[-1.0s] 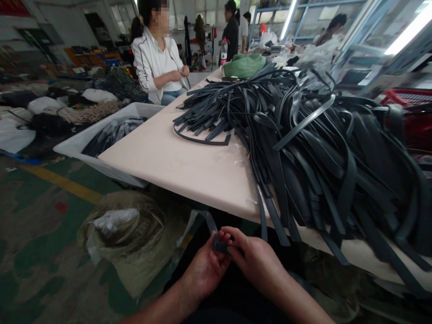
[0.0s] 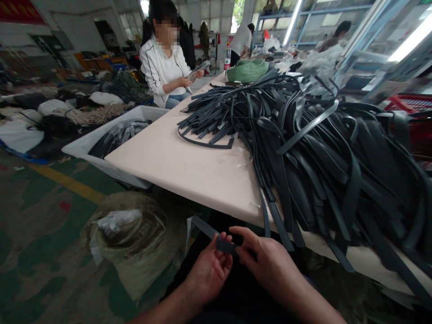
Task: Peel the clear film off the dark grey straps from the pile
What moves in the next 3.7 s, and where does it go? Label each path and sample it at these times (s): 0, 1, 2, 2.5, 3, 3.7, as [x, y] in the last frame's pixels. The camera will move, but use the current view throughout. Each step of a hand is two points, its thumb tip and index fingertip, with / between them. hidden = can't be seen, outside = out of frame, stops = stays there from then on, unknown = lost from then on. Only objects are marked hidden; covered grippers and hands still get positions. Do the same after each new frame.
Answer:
dark grey strap: [226, 246] [220, 244] [224, 241] [217, 234] stops
clear film sleeve: [199, 224] [187, 221] [196, 221] [206, 227] [207, 228] [210, 228]
left hand: [215, 235]/[218, 233] [206, 233]/[210, 231] [215, 234]/[219, 233] [218, 235]/[224, 234] [216, 234]/[222, 234] [220, 237]/[226, 237]
right hand: [240, 249]/[230, 232] [229, 248]/[233, 256] [232, 245]/[234, 253] [231, 242]/[232, 251] [226, 242]/[227, 249] [227, 241]/[227, 247]

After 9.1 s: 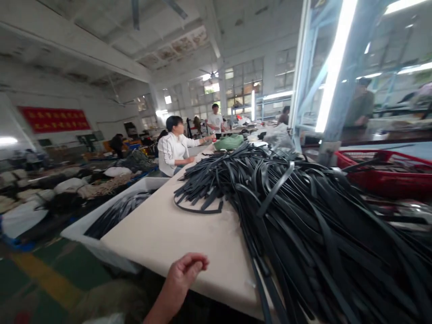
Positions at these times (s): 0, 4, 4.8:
dark grey strap: hidden outside [254, 300]
clear film sleeve: hidden [223, 284] outside
left hand: [201, 261]/[206, 261] [227, 304]/[226, 305] outside

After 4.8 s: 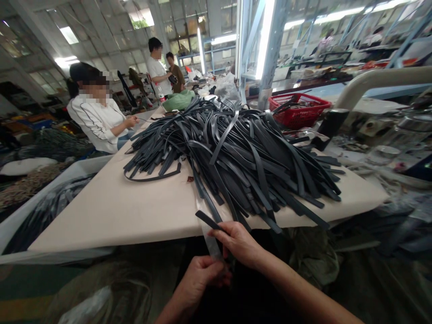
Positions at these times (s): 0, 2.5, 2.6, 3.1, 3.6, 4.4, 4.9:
dark grey strap: [211, 223] [186, 299] [191, 308] [192, 279] [197, 272] [210, 277] [191, 288]
clear film sleeve: [212, 243] [81, 272] [119, 271] [161, 263] [164, 265] [175, 258] [174, 267]
left hand: [226, 261]/[228, 271] [122, 288]/[122, 281] [148, 290]/[145, 284] [176, 273]/[176, 268] [174, 266]/[176, 260] [183, 263]/[187, 257] [178, 272]/[183, 266]
right hand: [213, 231]/[211, 240] [231, 305]/[226, 312] [226, 308]/[233, 312] [206, 280]/[217, 290] [215, 274]/[201, 260] [232, 290]/[220, 294] [207, 316]/[194, 307]

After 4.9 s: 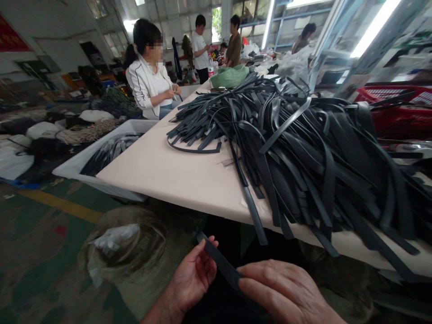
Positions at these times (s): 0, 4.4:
dark grey strap: [224, 265] outside
clear film sleeve: [201, 237] outside
right hand: [267, 312]/[243, 291] outside

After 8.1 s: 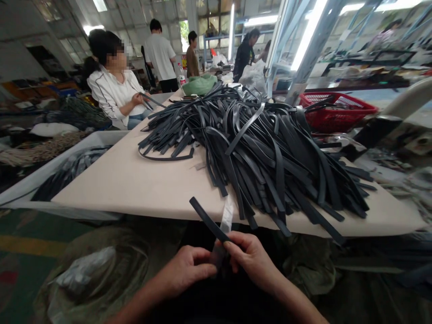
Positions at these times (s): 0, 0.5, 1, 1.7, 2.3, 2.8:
dark grey strap: [213, 225] [253, 222] [243, 243] [198, 251] [201, 245] [202, 242]
clear film sleeve: [222, 239] [148, 247] [68, 255] [169, 234] [172, 235] [166, 234]
right hand: [222, 241]/[218, 249] [255, 239]/[245, 231] [254, 261]/[255, 281] [212, 263]/[219, 276] [209, 246]/[203, 235] [211, 242]/[205, 228]

